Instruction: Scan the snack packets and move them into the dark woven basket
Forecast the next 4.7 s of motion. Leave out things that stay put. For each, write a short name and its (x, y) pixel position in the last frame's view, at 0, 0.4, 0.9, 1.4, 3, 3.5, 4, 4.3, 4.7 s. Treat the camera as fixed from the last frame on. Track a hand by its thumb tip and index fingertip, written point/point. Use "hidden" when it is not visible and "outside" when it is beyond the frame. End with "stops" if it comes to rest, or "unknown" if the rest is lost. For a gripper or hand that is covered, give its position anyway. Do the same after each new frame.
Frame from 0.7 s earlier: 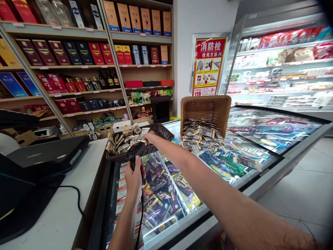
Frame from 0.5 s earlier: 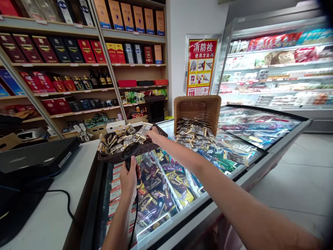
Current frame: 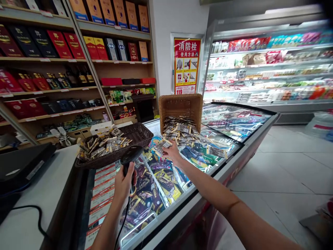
black handheld barcode scanner: (130, 157) (144, 159) (145, 159) (145, 160) (100, 158) (100, 159) (106, 157) (118, 156) (129, 155)
gold-edged snack packet: (162, 147) (168, 140) (168, 140) (168, 140) hidden hidden hidden hidden hidden
gold-edged snack packet: hidden hidden hidden hidden hidden (114, 141) (141, 142) (158, 145) (160, 144)
left hand: (133, 161)/(132, 171) (146, 168)/(143, 176) (146, 167)/(143, 176) (146, 168)/(143, 177) (108, 159)/(108, 169) (105, 160)/(107, 169) (112, 159)/(113, 169) (123, 159)/(122, 169) (131, 160)/(130, 170)
right hand: (160, 147)/(168, 141) (165, 143)/(171, 139) (165, 143)/(170, 138) (166, 143)/(170, 138) (127, 140)/(127, 139) (118, 147)/(121, 142) (146, 137)/(148, 139) (161, 139)/(164, 142) (163, 138)/(167, 141)

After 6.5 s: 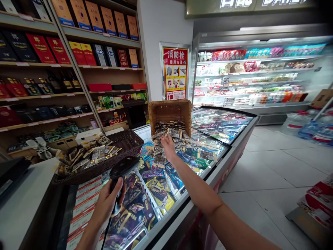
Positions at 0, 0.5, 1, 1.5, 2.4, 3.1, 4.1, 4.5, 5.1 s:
black handheld barcode scanner: (122, 169) (115, 169) (66, 179) (83, 175) (130, 170) (134, 171) (133, 170) (133, 170) (87, 176)
gold-edged snack packet: hidden hidden (102, 156) (121, 155) (154, 154) (156, 153) (158, 149) (173, 132) hidden
left hand: (128, 179)/(122, 189) (118, 175)/(116, 186) (73, 180)/(80, 188) (91, 176)/(93, 185) (133, 176)/(129, 188) (136, 178)/(132, 189) (136, 180)/(132, 192) (135, 178)/(132, 191) (96, 176)/(99, 185)
right hand: (160, 138)/(163, 136) (150, 147)/(154, 145) (107, 160)/(109, 156) unknown

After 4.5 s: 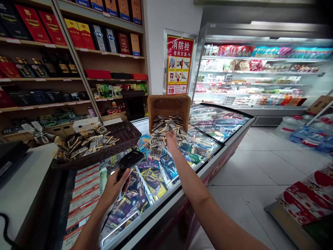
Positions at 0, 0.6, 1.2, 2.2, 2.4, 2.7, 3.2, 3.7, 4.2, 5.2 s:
black handheld barcode scanner: (129, 161) (85, 163) (79, 164) (127, 161) (128, 160) (128, 160) (126, 160) (126, 160) (123, 160) (82, 165)
gold-edged snack packet: hidden hidden (98, 143) (148, 147) (148, 147) (148, 146) (148, 145) (177, 132) hidden hidden
left hand: (131, 168)/(128, 179) (93, 164)/(96, 173) (87, 164)/(90, 173) (128, 167)/(125, 177) (129, 167)/(125, 179) (130, 168)/(126, 180) (127, 166)/(125, 179) (127, 167)/(125, 180) (126, 166)/(123, 178) (90, 165)/(94, 175)
right hand: (167, 131)/(171, 128) (116, 143)/(114, 144) (103, 137)/(105, 141) (152, 139)/(155, 143) (153, 138)/(156, 142) (153, 138)/(157, 142) (154, 137)/(157, 141) (182, 132)/(182, 130) (172, 137)/(176, 134) (89, 148)/(93, 145)

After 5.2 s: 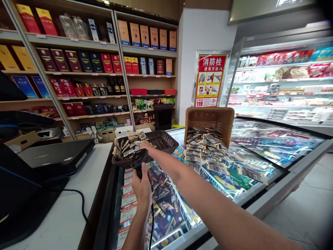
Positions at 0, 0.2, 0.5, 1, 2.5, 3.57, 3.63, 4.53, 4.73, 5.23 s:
black handheld barcode scanner: (138, 160) (138, 160) (142, 159) (169, 162) (173, 162) (119, 162) (121, 162) (155, 157) (157, 157) (164, 159)
gold-edged snack packet: hidden hidden (157, 139) (190, 156) (206, 148) hidden hidden hidden hidden hidden
gold-edged snack packet: hidden hidden hidden hidden hidden hidden (131, 150) (182, 152) (181, 152) (185, 151)
left hand: (145, 161)/(145, 171) (145, 161)/(145, 171) (148, 160)/(147, 171) (172, 167)/(167, 178) (176, 170)/(170, 180) (126, 162)/(128, 171) (128, 162)/(130, 171) (161, 162)/(157, 171) (162, 162)/(158, 170) (168, 164)/(162, 173)

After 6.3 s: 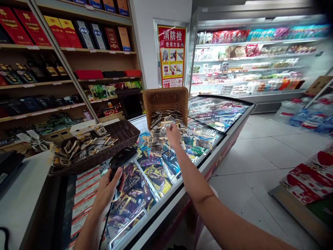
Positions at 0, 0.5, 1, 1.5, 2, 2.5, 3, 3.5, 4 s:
black handheld barcode scanner: (122, 159) (118, 160) (88, 165) (89, 167) (100, 161) (128, 160) stops
gold-edged snack packet: hidden hidden hidden (99, 143) (131, 140) (149, 145) stops
left hand: (125, 167)/(122, 178) (121, 166)/(120, 176) (97, 165)/(100, 176) (94, 167)/(99, 177) (106, 164)/(108, 174) (129, 169)/(128, 179) stops
right hand: (167, 128)/(168, 127) (172, 132)/(173, 128) (114, 140)/(115, 141) (99, 143)/(101, 141) (137, 134)/(139, 134) (155, 138)/(156, 140) stops

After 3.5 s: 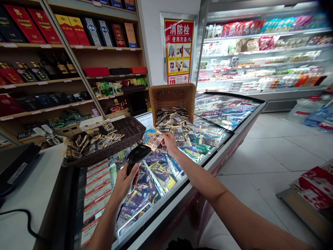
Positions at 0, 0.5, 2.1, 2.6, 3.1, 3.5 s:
black handheld barcode scanner: (137, 155) (136, 155) (126, 154) (73, 165) (81, 162) (107, 154)
gold-edged snack packet: (155, 142) (155, 141) (174, 130) hidden hidden hidden
gold-edged snack packet: hidden hidden hidden hidden (106, 136) (144, 138)
left hand: (139, 163)/(137, 174) (138, 162)/(136, 174) (130, 159)/(130, 168) (80, 166)/(89, 174) (90, 162)/(97, 169) (113, 158)/(117, 164)
right hand: (162, 135)/(162, 136) (162, 134)/(163, 136) (165, 134)/(167, 128) (104, 144)/(104, 141) (106, 134)/(109, 133) (149, 134)/(146, 133)

